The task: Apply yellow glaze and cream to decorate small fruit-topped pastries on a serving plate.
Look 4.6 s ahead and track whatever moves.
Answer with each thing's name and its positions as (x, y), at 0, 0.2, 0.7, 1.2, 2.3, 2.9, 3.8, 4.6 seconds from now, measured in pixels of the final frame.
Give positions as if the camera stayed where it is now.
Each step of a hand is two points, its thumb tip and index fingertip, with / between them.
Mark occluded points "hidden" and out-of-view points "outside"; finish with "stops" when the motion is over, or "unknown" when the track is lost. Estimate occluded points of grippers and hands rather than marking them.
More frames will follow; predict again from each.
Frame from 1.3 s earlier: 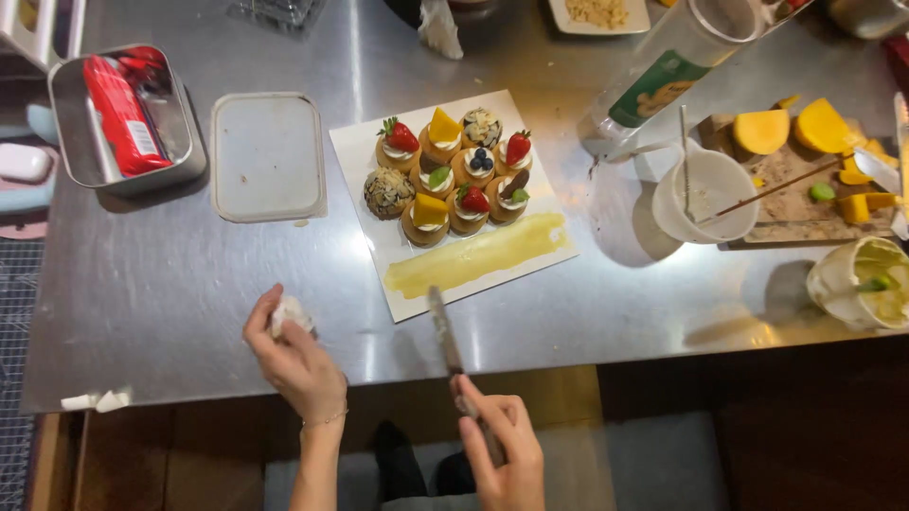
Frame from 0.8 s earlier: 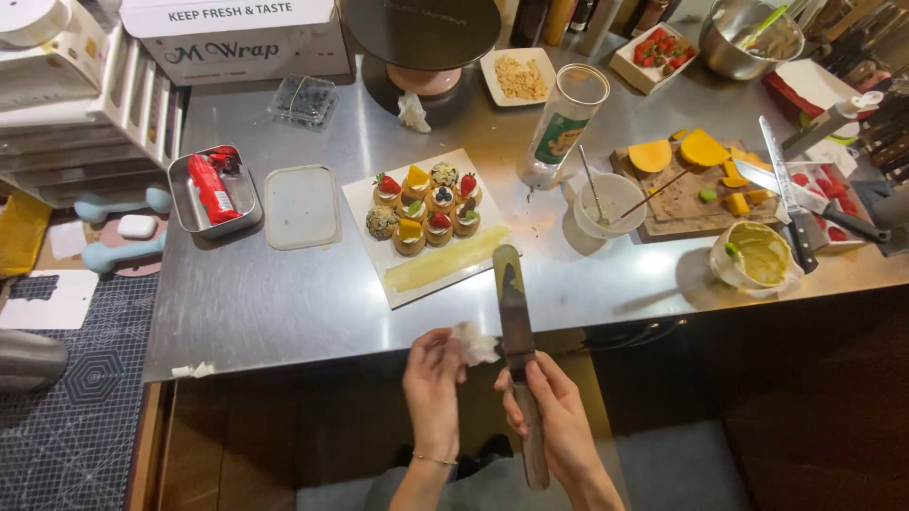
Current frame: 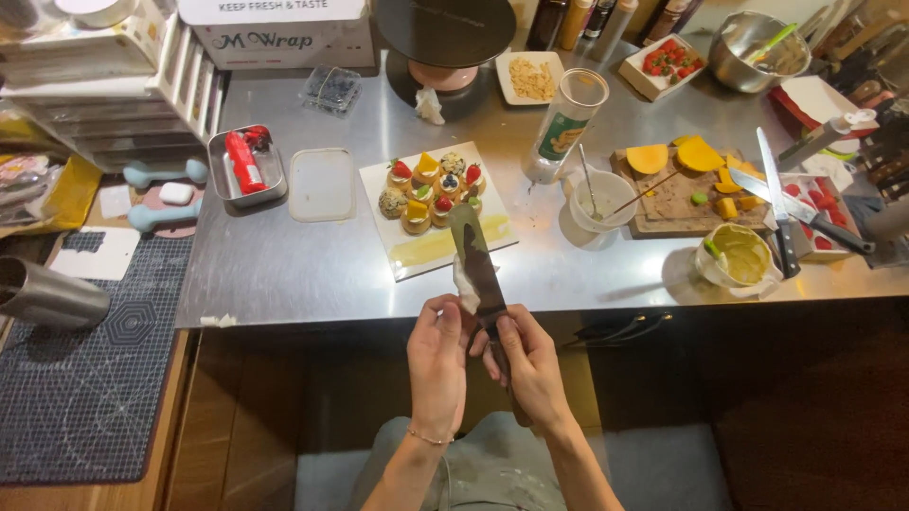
large wooden-handled palette knife: (490, 305) (510, 304) (822, 414) outside (849, 288) (847, 250) hidden hidden
crumpled white tissue: (466, 288) (494, 287) (740, 241) outside (859, 209) (846, 230) (816, 252) (841, 232)
small black-handled palette knife: hidden hidden hidden hidden hidden (781, 243) outside outside
left hand: (450, 307)/(463, 305) (500, 305)/(484, 300) (740, 261)/(727, 250) outside (873, 218)/(853, 211) (863, 235)/(834, 228) (832, 256)/(811, 253) (857, 239)/(838, 231)
right hand: (504, 319)/(485, 323) (533, 328)/(515, 332) (846, 443)/(810, 440) outside (844, 293)/(852, 287) (851, 231)/(844, 233) outside outside

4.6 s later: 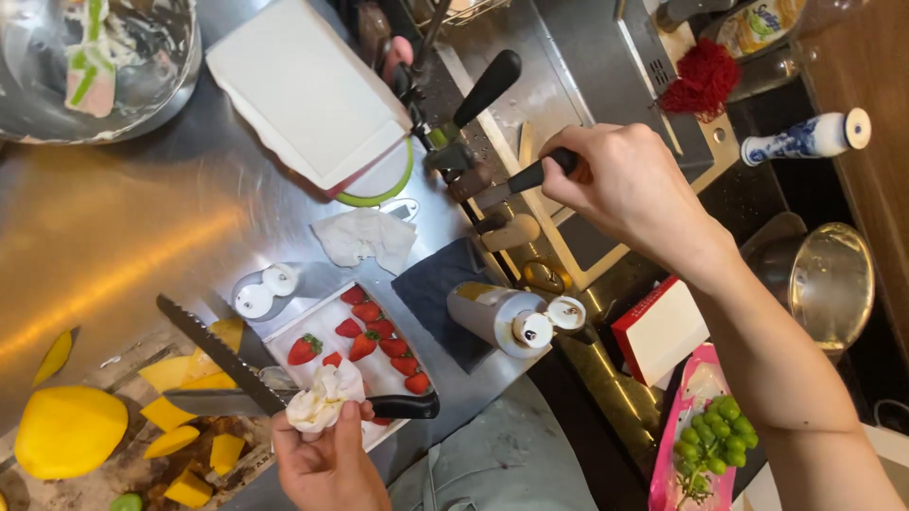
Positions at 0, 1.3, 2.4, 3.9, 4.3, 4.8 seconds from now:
crumpled white tissue: (325, 396) (347, 378) (349, 369) (355, 363) (357, 378) outside
small black-handled palette knife: (523, 180) (549, 245) (502, 237) (482, 245) (482, 245) hidden
black-handled offset spatula: hidden (416, 113) (416, 113) (440, 107) (546, 248) hidden
left hand: (351, 403)/(320, 395) (369, 394)/(342, 382) (368, 384)/(340, 376) (370, 382)/(345, 373) (369, 400)/(349, 370) outside
right hand: (546, 164)/(551, 152) (603, 231)/(615, 202) (535, 225)/(539, 210) (463, 112)/(481, 109) (792, 180)/(766, 180) unknown

